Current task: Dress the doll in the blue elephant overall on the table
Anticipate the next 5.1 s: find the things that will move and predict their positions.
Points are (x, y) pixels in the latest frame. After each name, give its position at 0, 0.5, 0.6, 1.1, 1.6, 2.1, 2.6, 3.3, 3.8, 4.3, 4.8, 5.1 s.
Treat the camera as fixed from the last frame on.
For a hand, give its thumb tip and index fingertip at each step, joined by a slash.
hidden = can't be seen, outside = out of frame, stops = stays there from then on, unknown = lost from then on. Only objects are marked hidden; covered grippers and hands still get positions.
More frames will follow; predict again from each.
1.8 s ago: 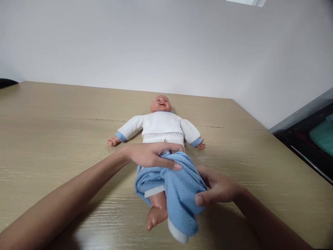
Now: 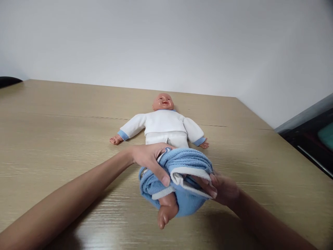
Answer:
blue elephant overall: (176, 179) (176, 178) (177, 178) (178, 180) (177, 200) (177, 203) (174, 200) (173, 181) (169, 171) (170, 173) (167, 169) (169, 171)
left hand: (161, 195)/(180, 175) (180, 177)/(185, 178) (181, 176)/(187, 175) (190, 183)/(198, 165) (181, 195)/(182, 178) (173, 199)/(189, 179) (181, 200)/(185, 173) (171, 191)/(170, 161) (156, 157)/(153, 155) (153, 159)/(150, 162) (148, 147)/(148, 147) (150, 160)/(153, 156)
right hand: (210, 179)/(209, 193) (204, 166)/(204, 184) (206, 170)/(206, 185) (192, 162)/(187, 154) (186, 207)/(189, 192) (194, 209)/(194, 196) (191, 201)/(195, 189) (197, 194)/(195, 175) (184, 144)/(184, 147) unknown

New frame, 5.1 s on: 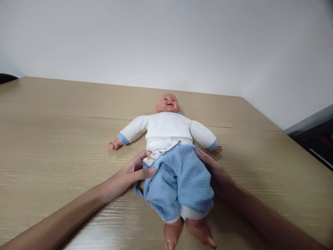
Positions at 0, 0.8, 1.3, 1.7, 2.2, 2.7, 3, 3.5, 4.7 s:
blue elephant overall: (177, 179) (172, 177) (172, 164) (169, 167) (170, 162) (169, 165) (169, 166) (172, 166) (171, 164)
left hand: (157, 168)/(158, 161) (153, 154)/(153, 154) (153, 136)/(151, 138) unknown
right hand: (193, 150)/(185, 153) (194, 157)/(195, 161) (192, 138)/(190, 141) (195, 142)/(189, 145) (185, 136)/(183, 136) (194, 131)/(185, 131) (192, 140)/(184, 139) unknown

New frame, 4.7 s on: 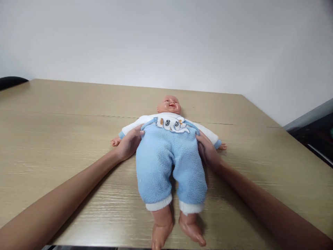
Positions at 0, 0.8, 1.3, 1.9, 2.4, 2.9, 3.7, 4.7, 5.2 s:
left hand: (146, 132)/(154, 129) (147, 126)/(147, 133) (149, 125)/(149, 133) (145, 124)/(147, 129) (146, 128)/(147, 128) (146, 130)/(146, 130) (132, 124)/(135, 123) unknown
right hand: (194, 135)/(190, 133) (195, 131)/(188, 132) (196, 133)/(191, 134) (198, 122)/(192, 126) (174, 94)/(176, 92) (142, 126)/(137, 126) (151, 116)/(145, 110) (160, 118)/(164, 115) (163, 116)/(167, 115)

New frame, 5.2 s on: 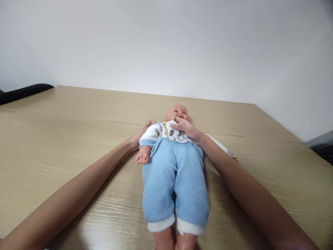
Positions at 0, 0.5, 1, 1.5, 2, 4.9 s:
left hand: (158, 126)/(153, 128) (165, 124)/(163, 125) (162, 128)/(159, 128) (179, 124)/(181, 123) (200, 138)/(201, 135) (193, 126)/(190, 128)
right hand: (170, 126)/(174, 125) (171, 123)/(175, 123) (176, 129)/(182, 134) unknown

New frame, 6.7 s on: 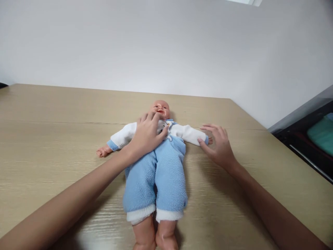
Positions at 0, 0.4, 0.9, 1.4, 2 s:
left hand: (168, 127)/(166, 121) (139, 139)/(137, 144) (136, 137)/(135, 144) (137, 141)/(139, 138) (179, 132)/(178, 125)
right hand: (199, 140)/(201, 131) (180, 139)/(182, 144) (184, 135)/(185, 141) (188, 140)/(189, 135) (202, 143)/(203, 130)

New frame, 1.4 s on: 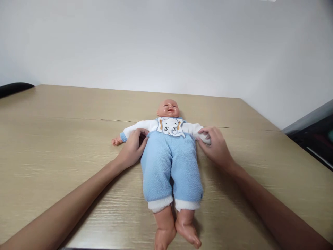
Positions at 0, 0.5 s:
left hand: (149, 137)/(150, 135) (189, 130)/(188, 123)
right hand: (198, 138)/(199, 133) (211, 141)/(212, 129)

